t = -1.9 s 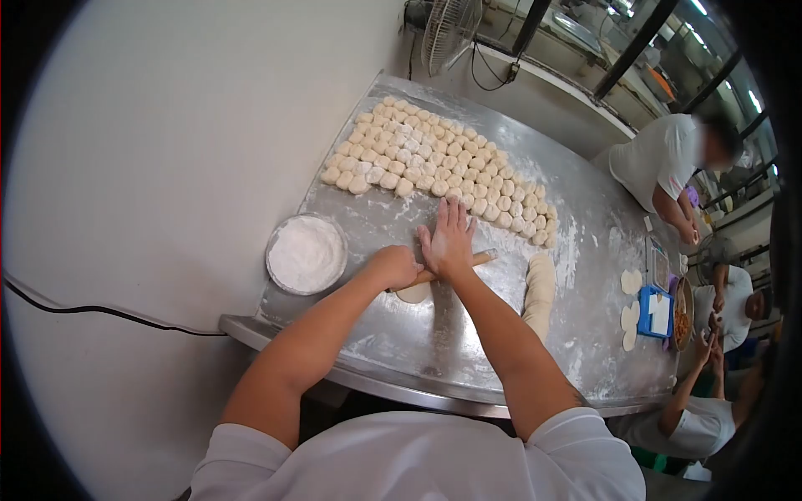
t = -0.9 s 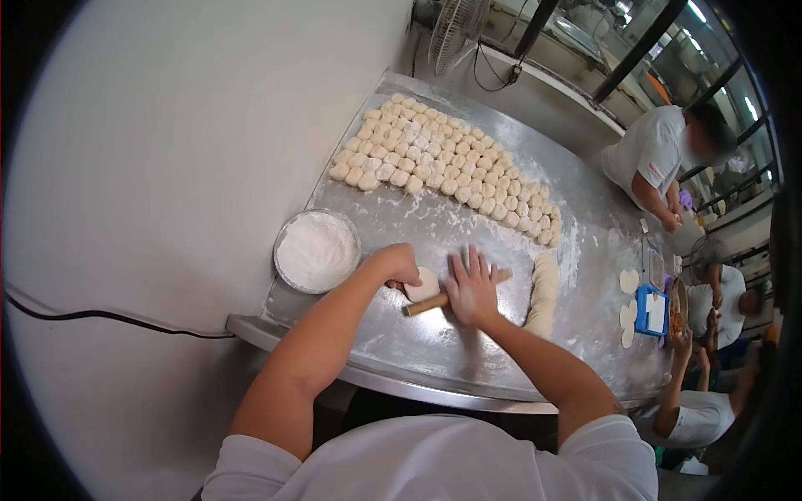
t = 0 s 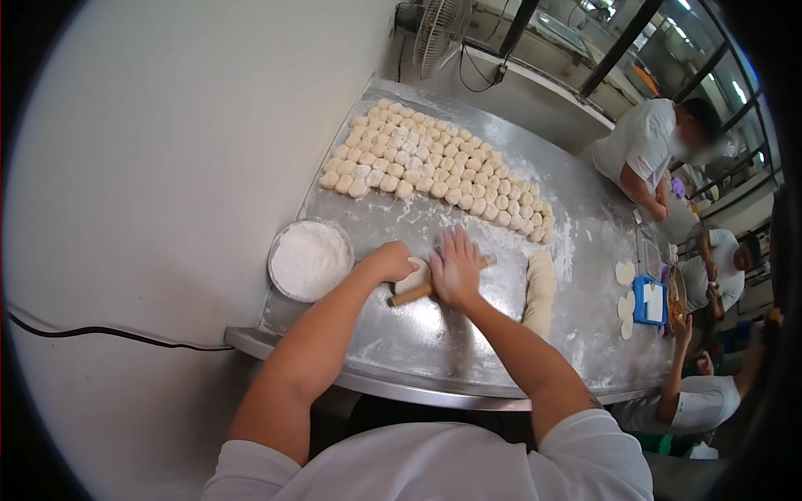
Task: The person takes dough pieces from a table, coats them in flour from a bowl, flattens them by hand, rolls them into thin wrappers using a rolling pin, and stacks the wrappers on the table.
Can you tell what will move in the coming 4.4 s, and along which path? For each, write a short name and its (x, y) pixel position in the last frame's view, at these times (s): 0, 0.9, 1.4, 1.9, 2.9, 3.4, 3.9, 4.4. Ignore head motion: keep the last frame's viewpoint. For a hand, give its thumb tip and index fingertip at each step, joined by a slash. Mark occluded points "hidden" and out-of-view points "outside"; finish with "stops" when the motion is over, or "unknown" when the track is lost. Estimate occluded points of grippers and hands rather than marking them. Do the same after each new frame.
wooden rolling pin: (441, 282) (447, 295) (456, 310) (447, 302) (435, 292) (424, 270) (442, 339) hidden
dough piece: (411, 277) (413, 289) (413, 287) (413, 283) (400, 288) (404, 282) (437, 276) (546, 341)
left hand: (415, 268)/(402, 268) (407, 289)/(398, 288) (411, 285)/(404, 285) (416, 273)/(405, 274) (404, 283)/(397, 276) (399, 277)/(389, 270) (440, 276)/(435, 267) (536, 339)/(540, 329)
right hand: (435, 260)/(448, 235) (441, 284)/(448, 255) (456, 311)/(460, 285) (447, 294)/(453, 271) (430, 276)/(440, 251) (408, 232)/(424, 202) (447, 347)/(445, 342) (436, 351)/(427, 342)

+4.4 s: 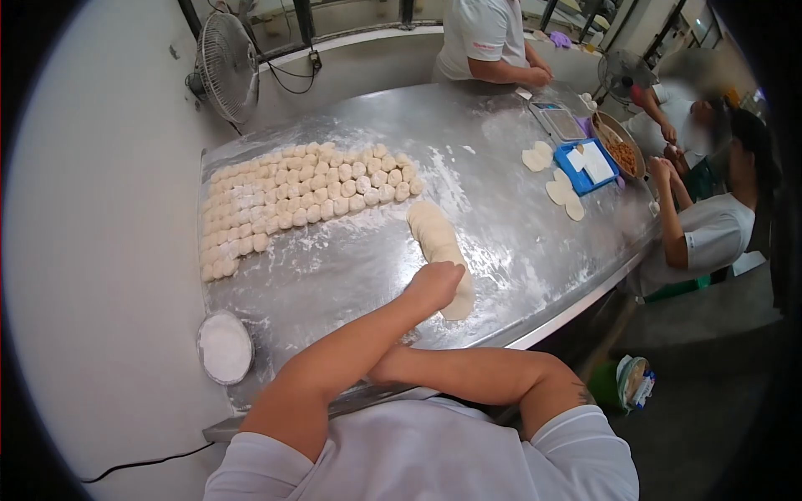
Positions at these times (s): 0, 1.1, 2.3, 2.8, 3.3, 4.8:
wooden rolling pin: hidden (362, 348) (360, 322) (316, 297) (330, 306) (330, 306)
dough piece: (459, 294) (436, 287) stops
dough piece: (261, 243) (278, 259) (320, 325) (317, 323) (312, 327) (311, 314)
left hand: (455, 294)/(453, 281) (278, 267)/(271, 250) (321, 323)/(313, 332) (307, 311)/(299, 317) (307, 320)/(297, 326) (294, 306)/(291, 309)
right hand: (354, 364)/(346, 359) (367, 356)/(368, 345) (367, 333)/(359, 313) (272, 269)/(274, 239) (299, 289)/(300, 260) (312, 297)/(309, 273)

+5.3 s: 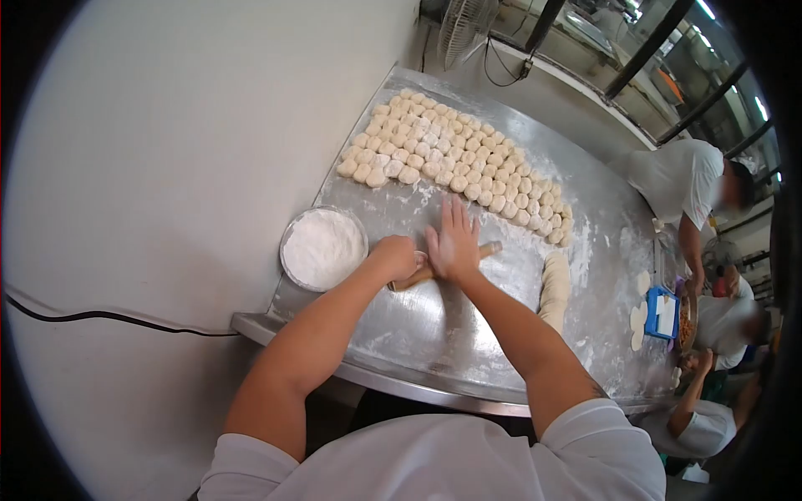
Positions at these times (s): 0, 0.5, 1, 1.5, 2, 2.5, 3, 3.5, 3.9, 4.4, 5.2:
wooden rolling pin: (446, 267) (443, 263) (459, 290) (467, 316) (444, 265) (463, 326) (446, 350) (466, 336) (462, 342) (464, 340) (462, 348)
dough piece: (415, 269) (408, 271) (423, 288) (435, 276) (413, 277) (408, 259) (616, 273) (638, 261) stops
dough piece: (376, 179) (376, 179) (376, 179) (376, 179) (376, 179) (376, 179) (376, 179) (376, 179) (376, 179) (384, 194) (462, 266)
left hand: (422, 260)/(407, 261) (420, 266)/(405, 260) (427, 280)/(413, 277) (432, 269)/(429, 265) (408, 266)/(397, 261) (437, 265)/(434, 259) (608, 274)/(602, 265) (440, 227)/(429, 225) (375, 193)/(376, 173) (388, 201)/(391, 185) (483, 252)/(474, 244)
right hand: (432, 239)/(449, 210) (426, 227)/(442, 197) (447, 277)/(456, 247) (470, 324)/(476, 297) (429, 225)/(449, 199) (460, 338)/(461, 329) (445, 358)/(443, 347) (469, 350)/(471, 341) (463, 354)/(468, 345) (466, 350)/(472, 342) (461, 358)/(465, 349)

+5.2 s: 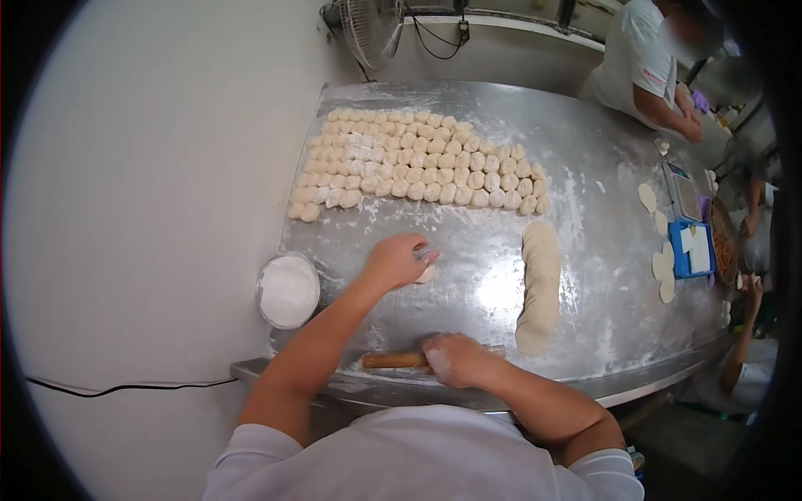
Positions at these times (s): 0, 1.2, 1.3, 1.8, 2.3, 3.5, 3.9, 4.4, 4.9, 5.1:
wooden rolling pin: (431, 358) (431, 300) (426, 290) (435, 314) (437, 315) (427, 310) (404, 285) (425, 314) (419, 307) (438, 329)
dough piece: (424, 272) (413, 296) (412, 299) (415, 300) (417, 288) (409, 284) (407, 286) (405, 294) (402, 287) (405, 282)
left hand: (432, 255)/(425, 247) (407, 303)/(396, 299) (405, 294)/(394, 293) (397, 299)/(388, 300) (398, 284)/(389, 288) (381, 286)/(373, 291) (377, 285)/(371, 275) (378, 302)/(367, 298) (375, 295)/(365, 284) (392, 291)/(386, 283)
right hand: (430, 369)/(436, 358) (412, 285)/(423, 251) (404, 266)/(415, 231) (426, 310)/(427, 281) (430, 313)/(432, 285) (418, 311)/(423, 283) (383, 265)/(397, 233) (416, 314)/(422, 280) (404, 302)/(414, 271) (437, 340)/(437, 322)

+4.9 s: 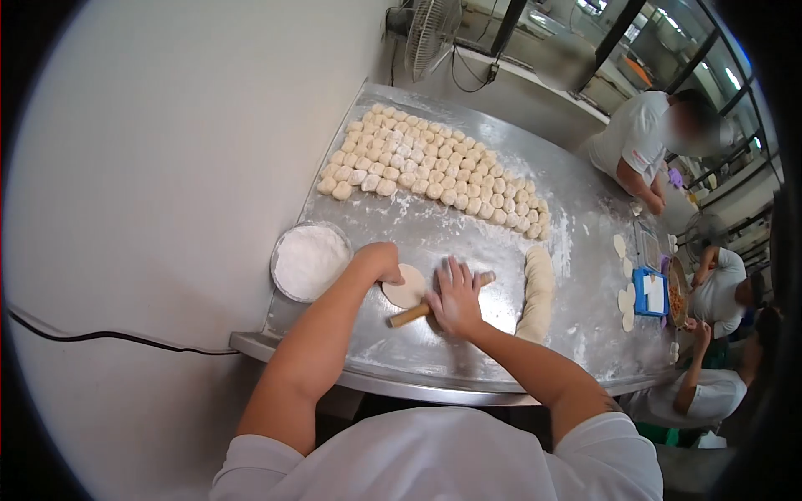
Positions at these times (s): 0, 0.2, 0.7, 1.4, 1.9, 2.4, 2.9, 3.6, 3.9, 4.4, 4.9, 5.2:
wooden rolling pin: (442, 299) (454, 322) (437, 357) (460, 329) (455, 333) (456, 331) (454, 339) (466, 326) (462, 316) (461, 292) (465, 304) (452, 274)
dough piece: (403, 286) (406, 281) (557, 297) (626, 272) stops
dough piece: (341, 190) (341, 190) (341, 190) (341, 190) (345, 191) (325, 256) (420, 283) (423, 278) (426, 281) (432, 289) (425, 286) (418, 283)
left hand: (398, 283)/(386, 272) (418, 281)/(408, 274) (576, 285)/(575, 279) (383, 219)/(375, 207) (346, 203)/(347, 184) (324, 259)/(320, 246) (417, 290)/(419, 273) (438, 260)/(424, 256) (432, 281)/(425, 270) (437, 289)/(423, 286) (428, 275)/(415, 277) (427, 276)/(411, 276)
right hand: (430, 293)/(442, 265) (453, 333)/(453, 317) (438, 366)/(432, 357) (458, 339)/(458, 330) (456, 341)/(458, 334) (456, 342)/(459, 333) (455, 352)/(459, 342) (469, 337)/(470, 324) (466, 321)/(466, 309) (441, 272)/(456, 245) (454, 302)/(461, 278) (433, 241)/(448, 214)

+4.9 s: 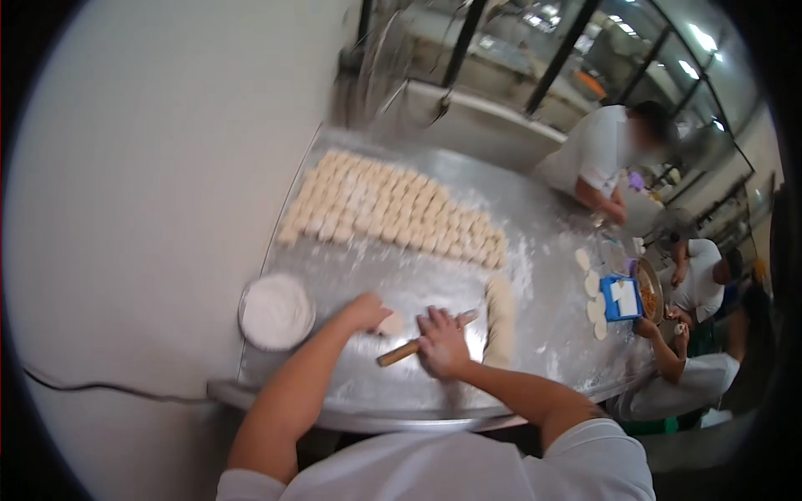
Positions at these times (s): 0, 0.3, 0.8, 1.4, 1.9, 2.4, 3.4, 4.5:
wooden rolling pin: (429, 338) (412, 312) (417, 329) (416, 330) (419, 339) (405, 323) (401, 392) (409, 382)
dough piece: (388, 324) (381, 323) (384, 324) (380, 327) (384, 321) (372, 320) (383, 344) (503, 354)
left hand: (390, 314)/(378, 317) (388, 316)/(374, 316) (385, 320)/(370, 323) (377, 320)/(367, 317) (382, 317)/(373, 317) (375, 303)/(367, 303) (396, 340)/(386, 333) (307, 255)/(297, 237)
right hand: (417, 338)/(422, 314) (391, 282)/(403, 254) (404, 318)/(409, 292) (408, 326)/(412, 302) (413, 340)/(416, 316) (397, 312)/(402, 287) (408, 402)/(408, 394) (412, 391)/(419, 384)

